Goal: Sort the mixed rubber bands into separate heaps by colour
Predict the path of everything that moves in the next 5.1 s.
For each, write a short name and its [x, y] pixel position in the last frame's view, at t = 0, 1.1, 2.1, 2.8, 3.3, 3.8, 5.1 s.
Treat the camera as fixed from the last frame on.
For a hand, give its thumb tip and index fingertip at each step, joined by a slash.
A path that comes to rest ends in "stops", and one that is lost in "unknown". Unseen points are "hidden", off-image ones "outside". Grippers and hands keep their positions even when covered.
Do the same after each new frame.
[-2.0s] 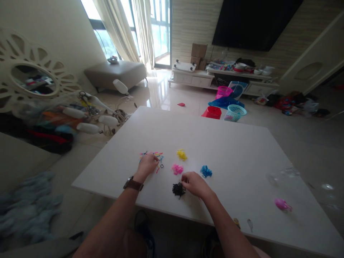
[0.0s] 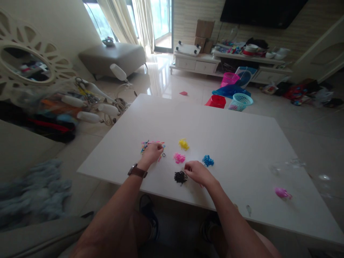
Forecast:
blue rubber band: hidden hidden [182, 158] [201, 153] [209, 155] hidden hidden
left hand: [161, 150]/[162, 152] [161, 148]/[161, 148] [184, 161]/[183, 161] [183, 159]/[183, 158] [183, 158]/[182, 159] [186, 161]/[186, 161] [181, 147]/[180, 147]
right hand: [187, 171]/[185, 173] [189, 172]/[188, 174] [182, 159]/[181, 160] [202, 152]/[202, 151] [211, 157]/[211, 156] [187, 161]/[186, 160] [189, 158]/[188, 158]

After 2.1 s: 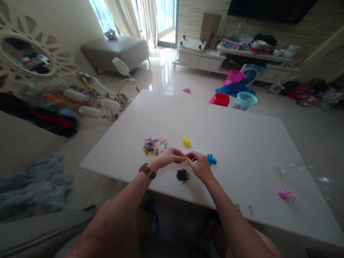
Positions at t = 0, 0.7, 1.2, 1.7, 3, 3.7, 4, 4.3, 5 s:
blue rubber band: [185, 157] [204, 153] [212, 155] hidden hidden hidden hidden hidden hidden
blue rubber band: hidden hidden hidden hidden hidden hidden hidden [188, 155] [212, 154]
left hand: [188, 160]/[186, 160] [186, 157]/[186, 157] [186, 157]/[185, 157] [189, 159]/[189, 159] [184, 145]/[183, 146] [190, 152]/[190, 154] [192, 153]/[192, 155] [191, 152]/[191, 154] [185, 149]/[187, 149]
right hand: [185, 157]/[185, 158] [206, 152]/[206, 150] [215, 156]/[214, 156] [190, 159]/[189, 159] [193, 157]/[191, 157] [186, 156]/[186, 154] [188, 157]/[188, 159] [190, 155]/[189, 157] [213, 154]/[212, 154]

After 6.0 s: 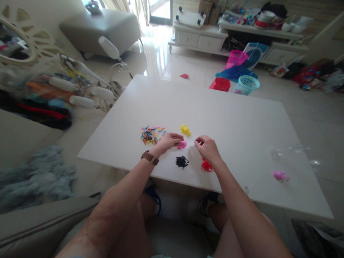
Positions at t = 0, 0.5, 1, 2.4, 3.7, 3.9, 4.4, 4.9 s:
black rubber band: hidden hidden hidden [188, 147] [190, 158] [190, 158] [190, 157] [184, 158]
left hand: [183, 140]/[184, 138] [190, 146]/[192, 141] [187, 146]/[190, 143] [191, 151]/[194, 145] [190, 142]/[189, 142] [184, 136]/[184, 135] [176, 131]/[176, 127] [160, 127]/[161, 124]
right hand: [196, 142]/[195, 144] [188, 145]/[186, 145] [195, 144]/[194, 145] [189, 148]/[187, 149] [192, 142]/[192, 141] [193, 144]/[193, 142] [191, 154]/[191, 154] [189, 160]/[186, 161]

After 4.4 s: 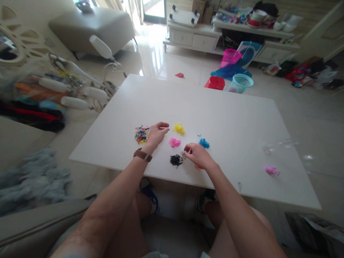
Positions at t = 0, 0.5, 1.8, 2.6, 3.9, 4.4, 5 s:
left hand: [169, 130]/[169, 126] [153, 126]/[155, 123] [158, 137]/[157, 138] [176, 147]/[176, 148] [176, 148]/[175, 146] [178, 146]/[176, 143] [179, 145]/[179, 142]
right hand: [185, 152]/[185, 153] [183, 158]/[180, 159] [186, 152]/[185, 154] [179, 144]/[178, 145] [180, 149]/[179, 151] [183, 156]/[178, 155] [181, 145]/[178, 145]

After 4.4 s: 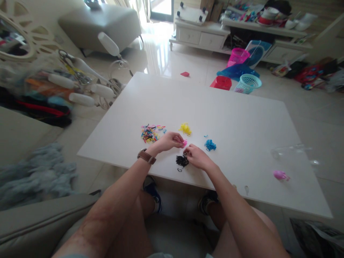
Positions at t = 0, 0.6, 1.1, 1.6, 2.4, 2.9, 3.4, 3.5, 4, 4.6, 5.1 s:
left hand: [185, 147]/[183, 144] [186, 146]/[187, 142] [187, 145]/[186, 142] [187, 149]/[187, 143] [181, 138]/[178, 134] [178, 132]/[174, 130] [186, 128]/[185, 126] [185, 128]/[185, 125] [158, 134]/[159, 131] [158, 141]/[163, 138] [167, 137]/[168, 131]
right hand: [189, 156]/[184, 155] [188, 146]/[185, 145] [187, 146]/[185, 147] [186, 147]/[185, 148] [191, 144]/[192, 146] [187, 142]/[186, 144] [195, 142]/[194, 144] [195, 142]/[194, 144] [194, 144]/[192, 145] stops

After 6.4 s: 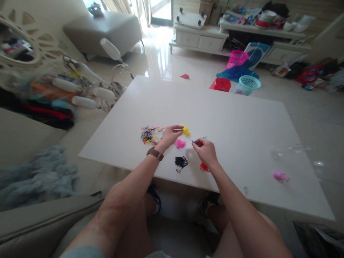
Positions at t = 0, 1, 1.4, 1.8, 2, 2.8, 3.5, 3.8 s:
blue rubber band: [192, 141] [210, 142] hidden hidden hidden hidden hidden hidden
red rubber band: hidden hidden hidden hidden hidden [175, 138] [183, 141] [200, 147]
left hand: [184, 132]/[185, 129] [156, 130]/[157, 128] [156, 143]/[159, 138] [156, 142]/[158, 140] [155, 138]/[158, 135] [174, 136]/[175, 131] [181, 140]/[181, 135] [184, 142]/[184, 137]
right hand: [193, 143]/[193, 146] [212, 143]/[211, 142] [207, 142]/[206, 140] [206, 143]/[205, 141] [206, 142]/[205, 141] [191, 141]/[191, 142] [184, 143]/[185, 144] [202, 149]/[202, 151]

